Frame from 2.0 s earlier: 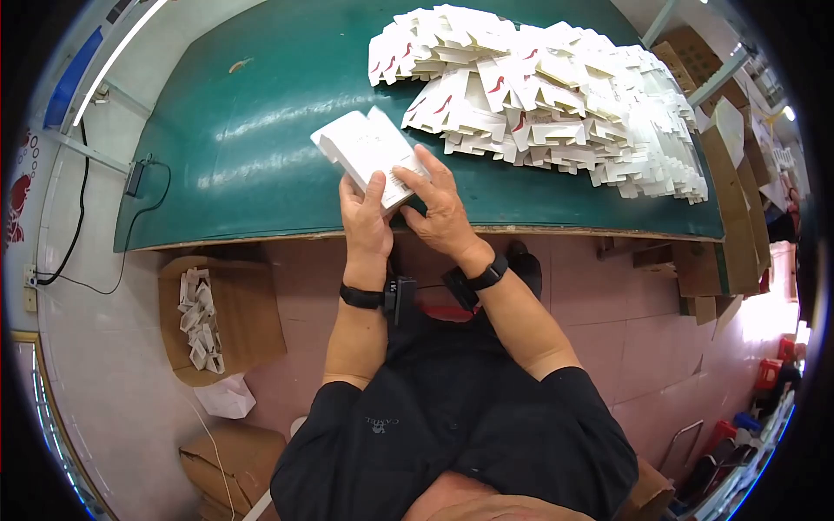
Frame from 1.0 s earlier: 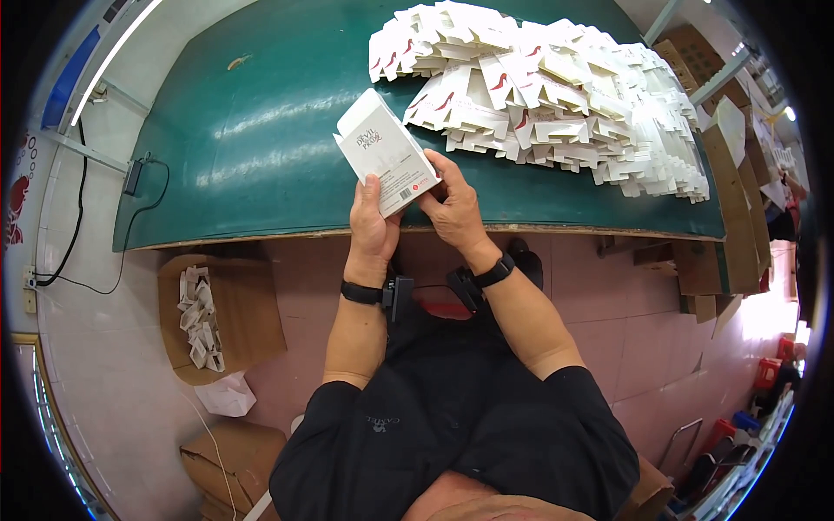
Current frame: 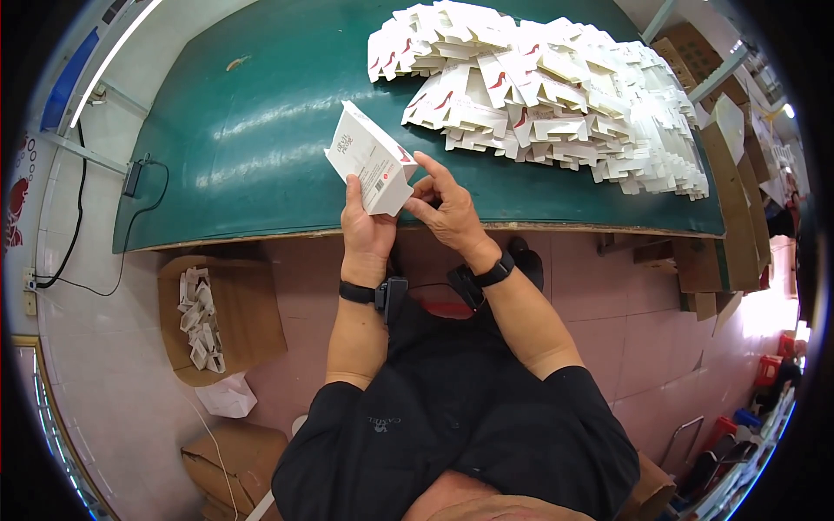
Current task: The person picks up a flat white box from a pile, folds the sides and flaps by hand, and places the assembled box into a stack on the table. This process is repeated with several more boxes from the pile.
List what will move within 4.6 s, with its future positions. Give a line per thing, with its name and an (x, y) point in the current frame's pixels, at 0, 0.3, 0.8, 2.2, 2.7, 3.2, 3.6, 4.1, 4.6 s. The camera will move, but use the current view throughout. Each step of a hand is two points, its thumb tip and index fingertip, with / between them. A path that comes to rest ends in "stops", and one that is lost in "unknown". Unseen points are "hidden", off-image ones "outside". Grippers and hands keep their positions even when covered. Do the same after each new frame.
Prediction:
white printed carton: (371, 159) (374, 161) (382, 159) (380, 162) (383, 160) (377, 162) (388, 158) (501, 2) (518, 27)
left hand: (347, 178)/(371, 160) (356, 176)/(371, 160) (368, 175)/(374, 169) (365, 179)/(368, 174) (363, 180)/(362, 177) (358, 183)/(362, 174) (359, 181)/(367, 169) (391, 180)/(389, 170) (392, 184)/(385, 173)
right hand: (407, 204)/(418, 155) (411, 199)/(423, 155) (436, 178)/(439, 153) (418, 195)/(411, 183) (433, 183)/(423, 173) (421, 188)/(418, 177) (439, 199)/(440, 186) (551, 58)/(552, 45) (632, 432)/(568, 242)

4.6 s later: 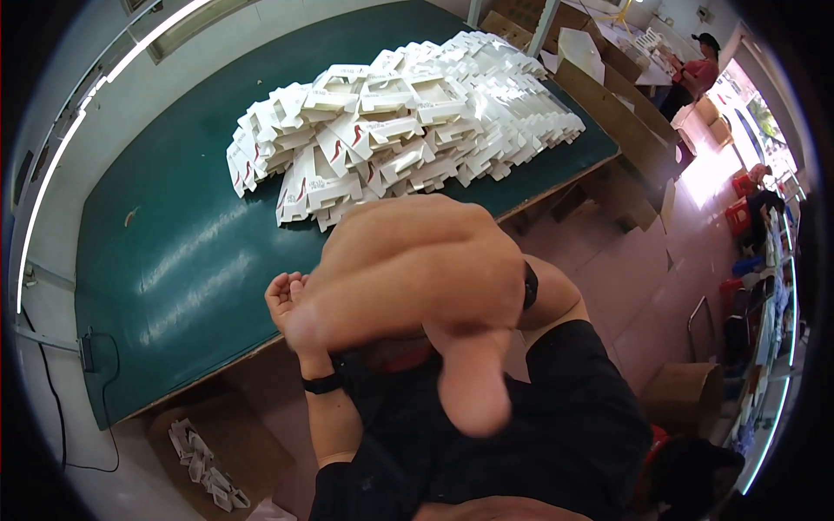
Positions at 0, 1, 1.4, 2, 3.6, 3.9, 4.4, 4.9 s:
left hand: (294, 282)/(285, 274) (304, 285)/(293, 277) (311, 281)/(298, 271) (309, 280)/(297, 272) (296, 265)/(279, 259) (296, 264)/(281, 257) (294, 270)/(290, 256) (283, 272)/(300, 252)
right hand: (474, 431)/(321, 321) (541, 144)/(543, 146) (534, 138)/(536, 141) (534, 142)/(534, 141) (344, 242)/(335, 239) (341, 245)/(333, 241) (333, 260)/(325, 237) (337, 260)/(327, 239)

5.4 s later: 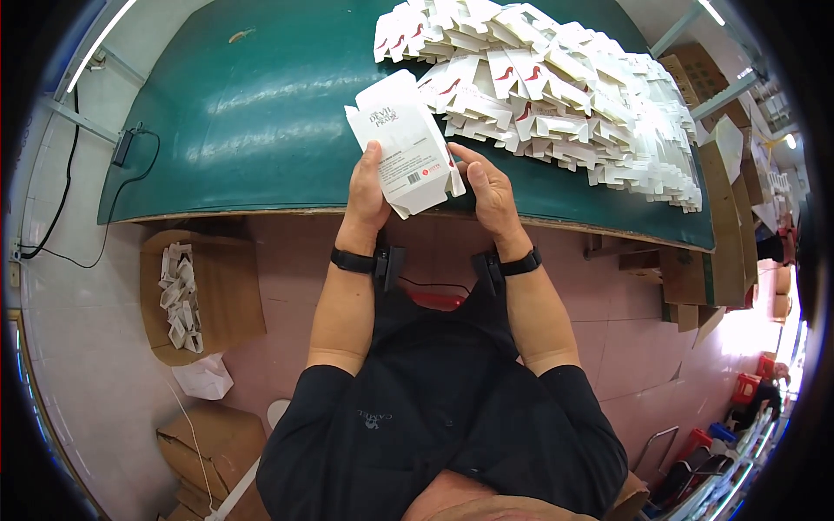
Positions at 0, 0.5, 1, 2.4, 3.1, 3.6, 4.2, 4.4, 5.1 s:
white printed carton: (405, 143) (383, 140) (397, 142) (426, 137) (424, 145) (374, 122) (379, 119) stops
left hand: (371, 143)/(400, 135) (346, 143)/(377, 127) (362, 141)/(396, 133) (402, 155)/(417, 137) (404, 170)/(419, 155) (368, 145)/(355, 128) (374, 142)/(366, 135) stops
right hand: (473, 164)/(452, 144) (461, 168)/(451, 147) (450, 180)/(450, 148) (450, 181)/(462, 145) (455, 176)/(469, 145) (447, 168)/(456, 141) (445, 165)/(449, 149) unknown

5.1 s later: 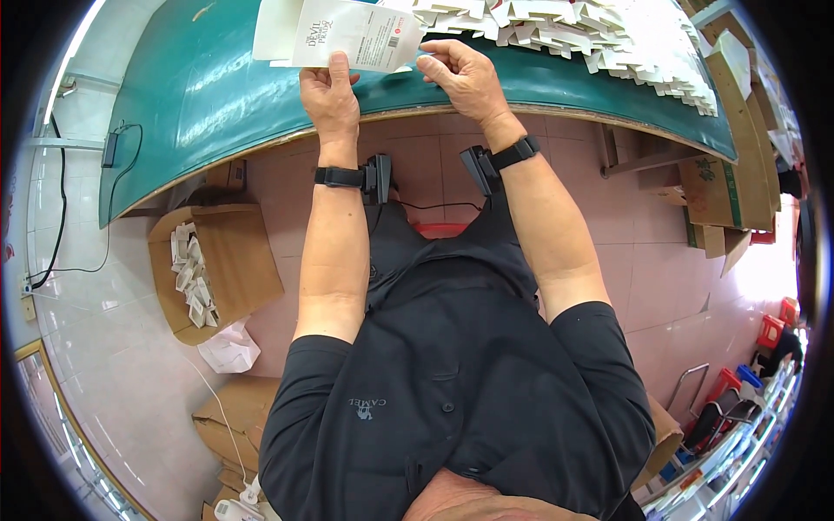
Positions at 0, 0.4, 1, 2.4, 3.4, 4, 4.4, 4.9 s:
white printed carton: (341, 33) (343, 34) (349, 37) (363, 63) (373, 55) outside stops
left hand: (337, 54)/(330, 52) (337, 54)/(330, 52) (343, 57)/(335, 52) (346, 62)/(338, 66) (330, 64)/(344, 69) (335, 66)/(346, 69) (345, 68)/(346, 70) (457, 106)/(446, 69)
right hand: (419, 62)/(421, 51) (419, 62)/(421, 51) (423, 63)/(424, 51) (415, 74)/(421, 55) (431, 64)/(430, 47) (561, 35)/(570, 26) (536, 63)/(536, 61) (540, 87)/(538, 82)

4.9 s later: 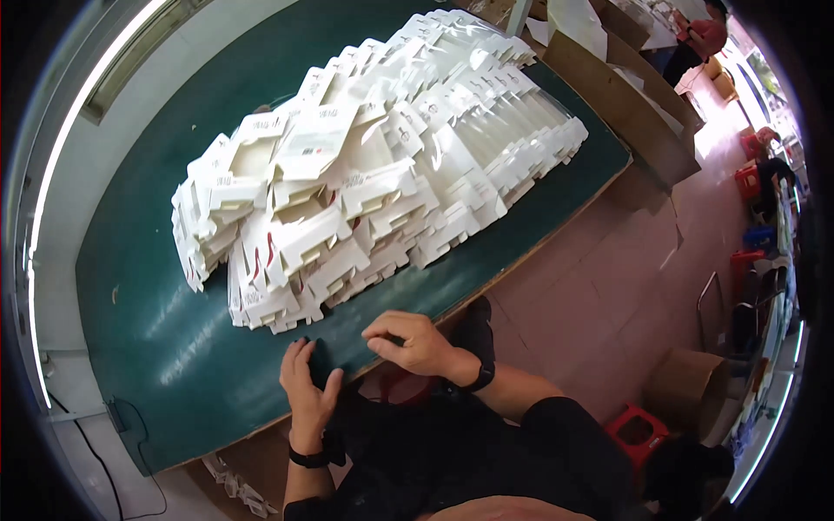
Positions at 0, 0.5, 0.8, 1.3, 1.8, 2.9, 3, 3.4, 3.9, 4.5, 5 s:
white printed carton: hidden hidden hidden hidden (454, 158) (282, 213) (267, 211) (260, 211) (286, 205) (296, 218) (333, 169)
right hand: (375, 341)/(372, 332) (500, 247)/(493, 244) (547, 200)/(538, 201) (549, 145)/(543, 149) (472, 205)/(478, 200) (402, 194)/(382, 200) (390, 203)/(370, 208) (356, 254)/(324, 175) (369, 218)/(334, 135) (371, 236)/(336, 144) (372, 182)/(386, 98)

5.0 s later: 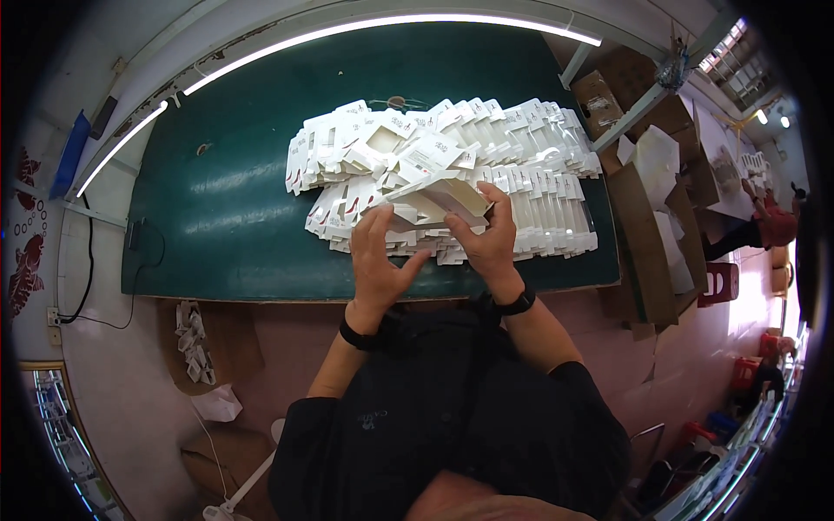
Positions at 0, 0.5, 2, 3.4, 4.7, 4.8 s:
white printed carton: (437, 202) (412, 228) (431, 247) (426, 261) (417, 279) (418, 282)
left hand: (427, 251)/(389, 209) (418, 266)/(391, 203) (417, 257)/(386, 208) (415, 265)/(397, 232) (404, 269)/(398, 234) (403, 270)/(399, 239)
right hand: (449, 219)/(477, 186) (449, 235)/(451, 192) (442, 232)/(445, 200) (441, 239)/(447, 220) (434, 248)/(434, 216) (433, 250)/(434, 221)

